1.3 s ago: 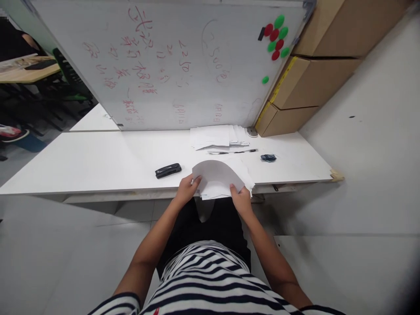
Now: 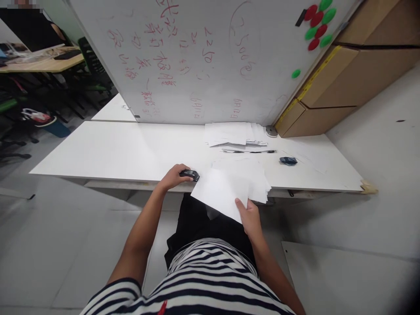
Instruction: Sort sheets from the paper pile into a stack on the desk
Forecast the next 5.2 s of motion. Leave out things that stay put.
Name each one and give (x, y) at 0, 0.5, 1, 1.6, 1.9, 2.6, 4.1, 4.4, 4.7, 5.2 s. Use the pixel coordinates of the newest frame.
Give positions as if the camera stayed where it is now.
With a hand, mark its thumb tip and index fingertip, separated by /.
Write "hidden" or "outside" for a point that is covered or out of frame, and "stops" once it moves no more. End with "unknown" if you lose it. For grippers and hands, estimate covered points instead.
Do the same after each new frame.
set of white paper sheets: (221, 192) (213, 191) (215, 190) (215, 193) (215, 192) (226, 183) (232, 177) stops
set of white paper sheets: hidden hidden hidden hidden hidden hidden hidden (230, 135) (228, 131) (234, 119)
left hand: (192, 179)/(191, 172) (191, 164)/(192, 161) (204, 167)/(203, 159) (205, 168)/(208, 161) (206, 168)/(206, 159) (195, 176)/(190, 170) (194, 171)/(188, 169) stops
right hand: (236, 198)/(235, 194) (227, 197)/(225, 192) (229, 194)/(226, 190) (228, 196)/(226, 194) (226, 202)/(227, 197) (244, 188)/(243, 191) (239, 163)/(240, 152) (239, 145)/(235, 139) (245, 142)/(241, 140) (250, 142)/(248, 142)

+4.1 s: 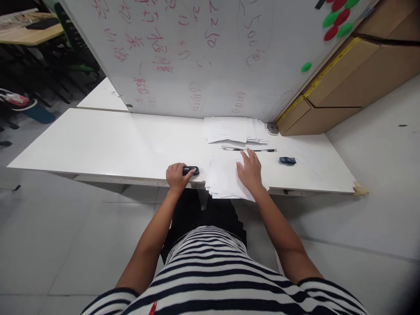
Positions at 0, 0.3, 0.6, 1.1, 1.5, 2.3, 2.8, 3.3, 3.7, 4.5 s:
set of white paper sheets: hidden (230, 132) (228, 127) (238, 117) (203, 170) (232, 174) (226, 178) (232, 175) (223, 180) (214, 189)
left hand: (192, 170)/(186, 167) (193, 170)/(186, 167) (192, 170)/(186, 167) (192, 170)/(186, 167) (173, 162)/(200, 157) (224, 170)/(224, 165) (212, 177)/(213, 174) (198, 174)/(195, 162) (192, 177)/(192, 171) (211, 163)/(206, 152)
right hand: (239, 163)/(240, 152) (239, 143)/(235, 136) (245, 141)/(241, 138) (253, 143)/(250, 142) (228, 194)/(215, 190) (252, 183)/(253, 173) (240, 188)/(237, 181) (247, 188)/(246, 184) (237, 191)/(235, 190) (226, 202)/(224, 203)

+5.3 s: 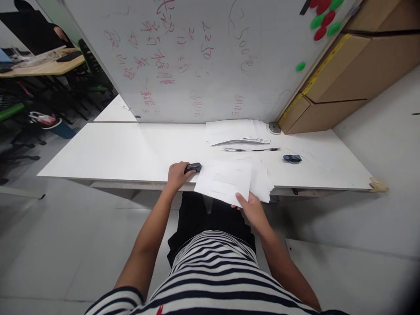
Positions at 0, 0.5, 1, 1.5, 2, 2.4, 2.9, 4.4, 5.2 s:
black stapler: (190, 168) (188, 160) (187, 161) (188, 160) (188, 160) (188, 160) (181, 164) (181, 164) (189, 162)
set of white paper sheets: (224, 181) (241, 171) (237, 177) (234, 178) (234, 178) (234, 178) (234, 178) (234, 178) hidden
set of white paper sheets: hidden hidden hidden hidden (229, 135) (226, 135) (203, 172) (234, 175) (237, 177)
left hand: (194, 170)/(190, 165) (190, 162)/(185, 159) (190, 163)/(186, 159) (191, 162)/(186, 159) (191, 162)/(186, 160) (191, 162)/(186, 160) (183, 169)/(195, 161) (218, 169)/(216, 165) (191, 164)/(189, 159)
right hand: (237, 192)/(234, 191) (255, 186)/(254, 182) (252, 187)/(262, 180) (249, 170)/(258, 158) (225, 141)/(224, 139) (228, 138)/(231, 138) (220, 182)/(211, 173) (248, 179)/(245, 177) (250, 187)/(250, 183)

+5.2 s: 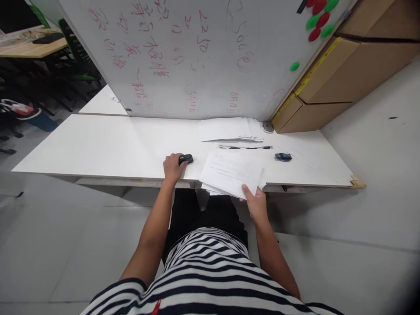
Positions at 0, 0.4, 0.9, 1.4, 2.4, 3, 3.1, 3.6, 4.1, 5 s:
black stapler: (182, 159) (184, 165) (186, 168) (183, 168) (180, 161) (181, 161) (181, 161) (182, 161) (178, 163) (178, 163)
set of white paper sheets: (231, 174) (220, 175) (211, 181) (211, 179) (230, 171) (235, 167) (228, 173) (231, 178) (234, 174) (229, 177)
left hand: (185, 161)/(183, 156) (188, 168)/(187, 161) (194, 169)/(194, 164) (204, 157)/(198, 148) (180, 156)/(177, 159) (179, 156)/(178, 159) (179, 156)/(178, 160) (179, 157)/(178, 157) (207, 182)/(204, 188) (201, 171)/(196, 178)
right hand: (244, 184)/(243, 180) (232, 183)/(231, 181) (225, 188)/(224, 185) (224, 189)/(225, 179) (247, 184)/(245, 190) (251, 183)/(249, 182) (248, 184)/(252, 180) (258, 192)/(258, 187) (256, 179)/(265, 173) (249, 166)/(259, 157)

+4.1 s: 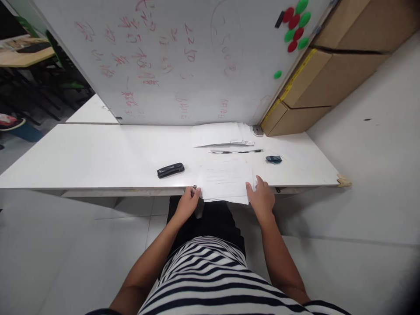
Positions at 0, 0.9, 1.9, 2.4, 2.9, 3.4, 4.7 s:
set of white paper sheets: hidden hidden (205, 135) (219, 161) (213, 161) (217, 169) (224, 189)
left hand: (200, 189)/(197, 195) (194, 177)/(189, 185) (178, 170)/(174, 164) (193, 178)/(196, 169) (202, 171)/(204, 168) (197, 173)/(199, 170) (196, 183)/(201, 185)
right hand: (249, 183)/(257, 177) (241, 170)/(250, 160) (215, 141)/(213, 141) (224, 184)/(221, 186) (239, 169)/(249, 153) (237, 173)/(237, 167) (233, 194)/(242, 175)

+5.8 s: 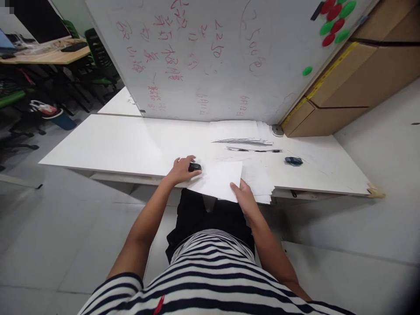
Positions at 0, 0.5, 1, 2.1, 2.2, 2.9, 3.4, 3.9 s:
set of white paper sheets: (216, 179) (212, 177) (227, 177) (239, 178) stops
set of white paper sheets: hidden hidden hidden hidden hidden (233, 133) (229, 129) (234, 116)
left hand: (200, 171)/(198, 160) (210, 159)/(207, 146) (189, 153)/(189, 151) (184, 154)/(186, 163) stops
right hand: (231, 183)/(229, 175) (233, 183)/(231, 175) (249, 178)/(245, 176) (264, 179)/(269, 174) (263, 176)/(274, 167) (234, 141)/(234, 139) (235, 138)/(238, 138) (248, 125)/(248, 125)

